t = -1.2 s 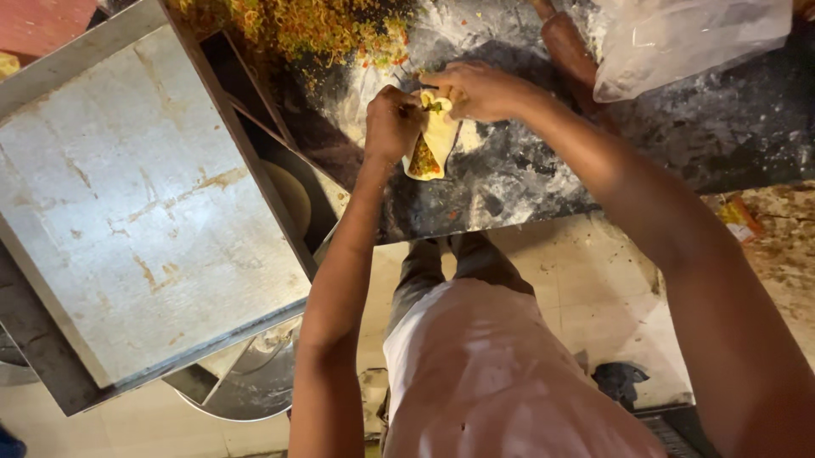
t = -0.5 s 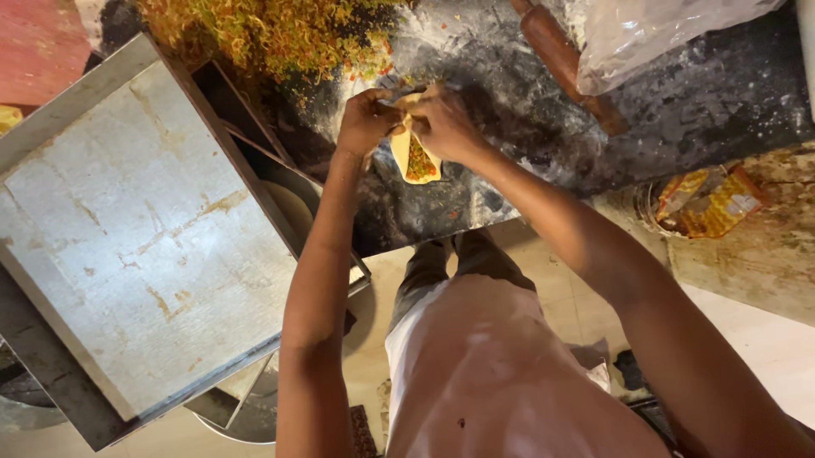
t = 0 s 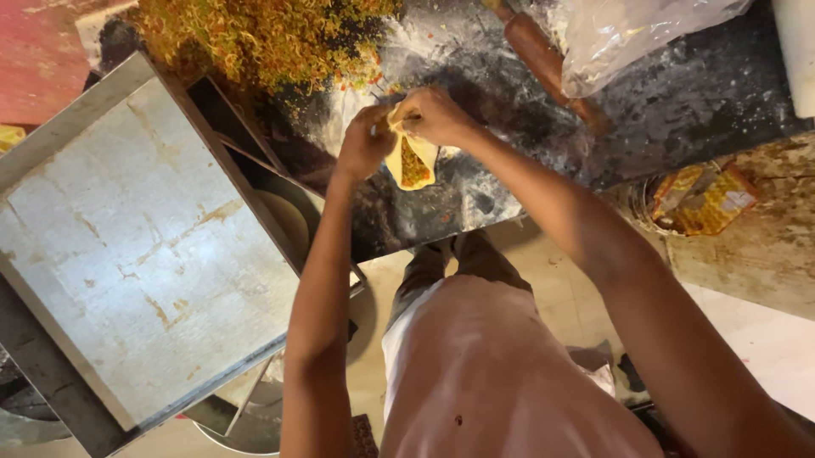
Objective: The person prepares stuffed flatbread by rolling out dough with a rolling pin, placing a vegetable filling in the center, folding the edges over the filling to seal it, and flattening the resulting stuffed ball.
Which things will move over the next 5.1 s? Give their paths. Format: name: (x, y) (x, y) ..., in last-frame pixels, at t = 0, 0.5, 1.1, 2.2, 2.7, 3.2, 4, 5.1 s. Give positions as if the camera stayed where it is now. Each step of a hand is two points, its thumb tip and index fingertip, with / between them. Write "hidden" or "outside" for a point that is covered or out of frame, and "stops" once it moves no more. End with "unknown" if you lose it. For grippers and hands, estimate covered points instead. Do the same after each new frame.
stuffed dough round: (411, 150) (420, 158) (413, 155) (417, 156) (412, 155) (410, 155) (405, 153) (387, 201)
left hand: (392, 132)/(392, 109) (413, 178)/(385, 150) (414, 159)/(414, 124) (415, 163)/(425, 141) (412, 162)/(421, 140) (404, 154)/(401, 125) (374, 167)/(341, 139) (375, 206)/(378, 183)
right hand: (403, 128)/(396, 124) (426, 133)/(417, 130) (438, 160)/(420, 147) (458, 167)/(444, 145) (427, 168)/(431, 145) (412, 154)/(413, 143) (399, 167)/(398, 149) (333, 34)/outside

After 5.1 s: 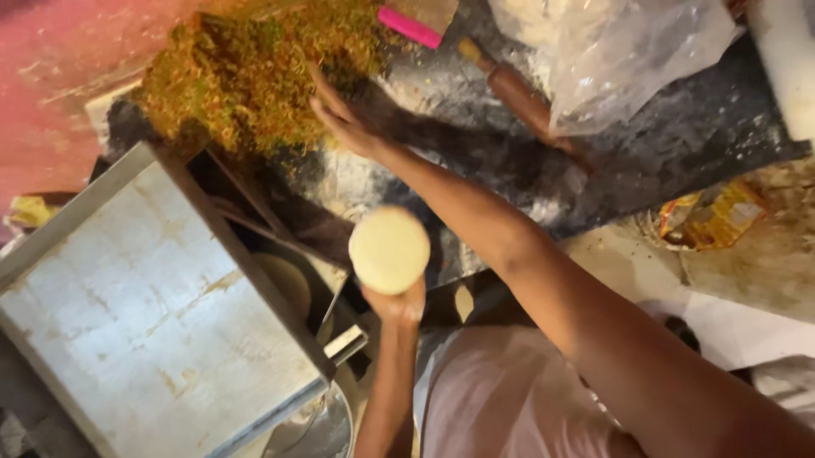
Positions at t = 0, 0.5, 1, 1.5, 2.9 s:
stuffed dough round: (388, 249) (402, 303) (411, 238) (447, 213) (427, 185)
left hand: (378, 256)/(378, 232) (373, 303)/(391, 278) (386, 242)/(398, 217) (419, 213)/(437, 190) (370, 213)/(385, 193)
right hand: (320, 104)/(315, 67) (403, 193)/(378, 162) (593, 171)/(589, 159) (575, 19)/(573, 7) (433, 180)/(415, 145)

